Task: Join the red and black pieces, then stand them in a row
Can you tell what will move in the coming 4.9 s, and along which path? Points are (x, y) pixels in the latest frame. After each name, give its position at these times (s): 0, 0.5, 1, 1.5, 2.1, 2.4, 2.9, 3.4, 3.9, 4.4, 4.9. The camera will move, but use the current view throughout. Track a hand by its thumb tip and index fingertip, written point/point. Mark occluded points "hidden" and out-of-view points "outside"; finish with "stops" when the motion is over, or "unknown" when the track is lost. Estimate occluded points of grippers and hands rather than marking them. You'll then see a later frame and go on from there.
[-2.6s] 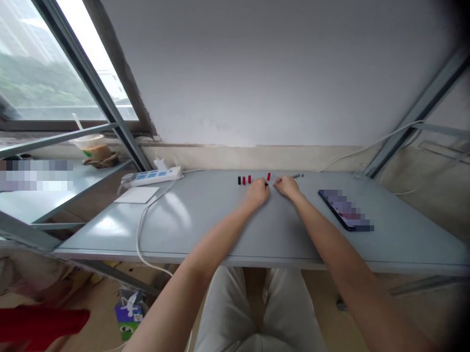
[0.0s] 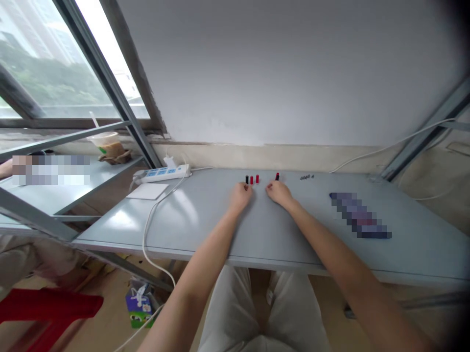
small red stick piece: (257, 179) (257, 179) (257, 180) (264, 191) (264, 190) (264, 190) (262, 188) (268, 192) (274, 186) (276, 183) (276, 181)
left hand: (250, 186)/(252, 190) (245, 183)/(248, 185) (254, 184)/(249, 180) (258, 189)/(261, 190) (267, 191)/(265, 189) (266, 193)/(265, 191) (263, 191)/(263, 190) (270, 196)/(271, 193) (275, 189)/(274, 189) (276, 186)/(274, 185) (277, 185)/(274, 184)
right hand: (267, 189)/(268, 188) (256, 186)/(258, 184) (256, 186)/(257, 186) (269, 192)/(269, 192) (273, 194)/(273, 195) (274, 194)/(273, 195) (280, 193)/(278, 192) (286, 191)/(286, 190) (284, 189)/(285, 189) stops

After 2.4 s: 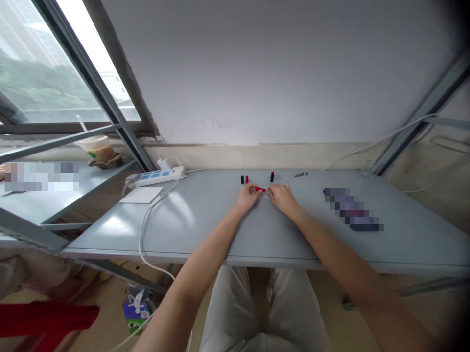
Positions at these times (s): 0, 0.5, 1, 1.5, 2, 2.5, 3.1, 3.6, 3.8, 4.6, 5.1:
small red stick piece: (260, 189) (258, 187) (264, 191) (269, 185) (271, 181) stops
small red stick piece: (247, 179) (247, 179) (247, 179) (247, 179) (247, 179) (247, 179) (247, 179) (251, 180) (253, 181) (261, 183) (260, 186)
left hand: (262, 191)/(261, 190) (259, 190)/(259, 189) (265, 195)/(266, 192) (270, 187)/(270, 187) (272, 185)/(270, 184) (272, 184)/(269, 183) (269, 182)/(268, 180) (246, 179)/(247, 177) (246, 181)/(247, 183) (256, 181)/(263, 184) (255, 184)/(260, 186)
right hand: (270, 193)/(268, 193) (276, 191)/(274, 190) (281, 189)/(281, 188) (280, 187)/(280, 187) (279, 186)/(279, 186) (278, 185)/(278, 185) (278, 186)/(278, 185) (278, 186)/(281, 184) (280, 188)/(286, 185) (267, 184)/(266, 191) (265, 189)/(266, 188)

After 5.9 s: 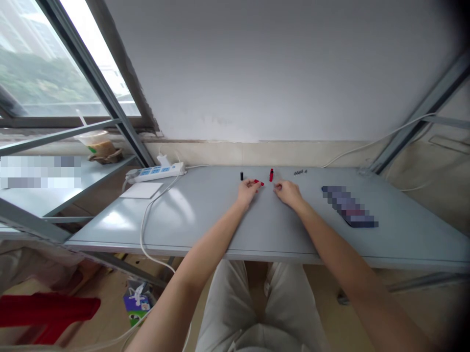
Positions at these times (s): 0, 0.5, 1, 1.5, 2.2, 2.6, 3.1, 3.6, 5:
small red stick piece: (259, 183) (267, 184) stops
small black stick piece: (242, 176) (242, 176) (242, 176) (242, 176) (241, 176) (249, 180) (259, 185) (255, 186) (268, 186)
left hand: (261, 184)/(261, 185) (270, 188)/(269, 187) (270, 186)/(269, 187) (270, 186)/(267, 185) (243, 179)/(242, 170) (246, 178)/(249, 179) (256, 186)/(260, 184) (252, 182)/(254, 187) (270, 191)/(267, 193)
right hand: (275, 190)/(274, 188) (276, 186)/(278, 187) (275, 186)/(277, 187) (275, 186)/(277, 186) (275, 186)/(277, 186) (272, 185)/(274, 190) (263, 183)/(263, 189) (263, 191)/(263, 189) (276, 192)/(278, 192)

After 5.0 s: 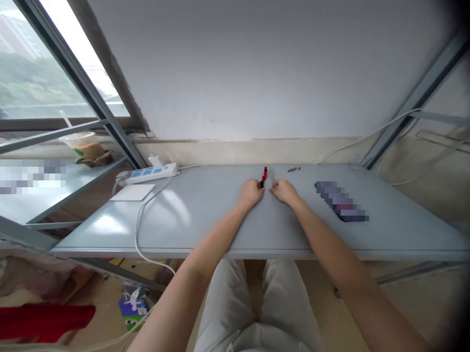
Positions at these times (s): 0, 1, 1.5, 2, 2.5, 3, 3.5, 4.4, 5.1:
small black stick piece: (261, 184) (263, 185) (264, 180) (263, 182) (266, 183) (263, 182) (242, 176) (232, 175) (232, 175)
left hand: (264, 189)/(262, 190) (260, 185)/(264, 183) (260, 179)/(262, 177) (261, 180)/(261, 181) (264, 181)/(262, 184) (262, 178)/(262, 182) (248, 178)/(244, 181) (235, 182)/(232, 182) (237, 176)/(233, 165)
right hand: (270, 190)/(272, 189) (270, 186)/(268, 186) (272, 186)/(269, 185) (270, 187)/(267, 185) (267, 186)/(263, 181) (265, 186)/(260, 183) (259, 190)/(255, 185) (261, 190)/(256, 190) (272, 185)/(272, 189)

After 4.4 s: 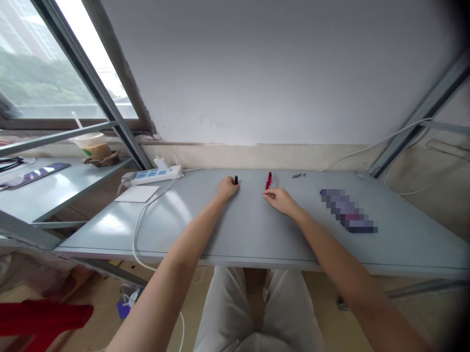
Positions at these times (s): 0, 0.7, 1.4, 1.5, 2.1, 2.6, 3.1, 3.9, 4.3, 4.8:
left hand: (239, 186)/(236, 186) (241, 180)/(238, 169) (268, 193)/(271, 182) (267, 191)/(269, 185) (263, 191)/(263, 190) (264, 187)/(265, 186) (264, 186)/(265, 184) (268, 190)/(267, 188) (264, 191)/(266, 187) (260, 185)/(263, 186)
right hand: (265, 196)/(261, 196) (276, 191)/(276, 195) (276, 191)/(278, 189) (275, 191)/(277, 189) (276, 189)/(277, 188) (277, 191)/(276, 189) (280, 192)/(279, 190) (274, 192)/(272, 187) (272, 195)/(271, 194) (273, 193)/(272, 192)

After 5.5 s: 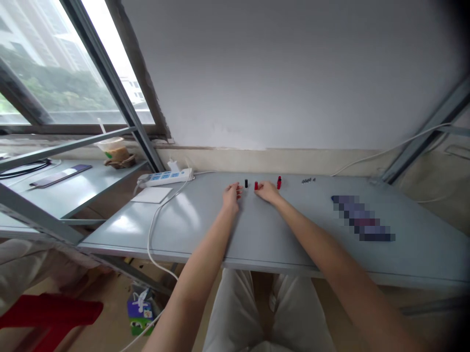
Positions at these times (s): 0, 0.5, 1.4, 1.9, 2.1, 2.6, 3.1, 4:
small red stick piece: (279, 185) (279, 185) (279, 185) (280, 183) (280, 184) (273, 188) stops
left hand: (237, 183)/(239, 184) (241, 186)/(242, 185) (268, 195)/(271, 198) (280, 194)/(280, 179) (279, 191)/(281, 182) (274, 189)/(273, 190) (264, 189)/(265, 190) (266, 189)/(267, 190)
right hand: (257, 192)/(258, 193) (253, 190)/(253, 191) (287, 195)/(285, 195) (282, 197)/(281, 191) (283, 197)/(281, 191) (282, 196)/(281, 191) (284, 186)/(284, 187) (285, 185)/(285, 188)

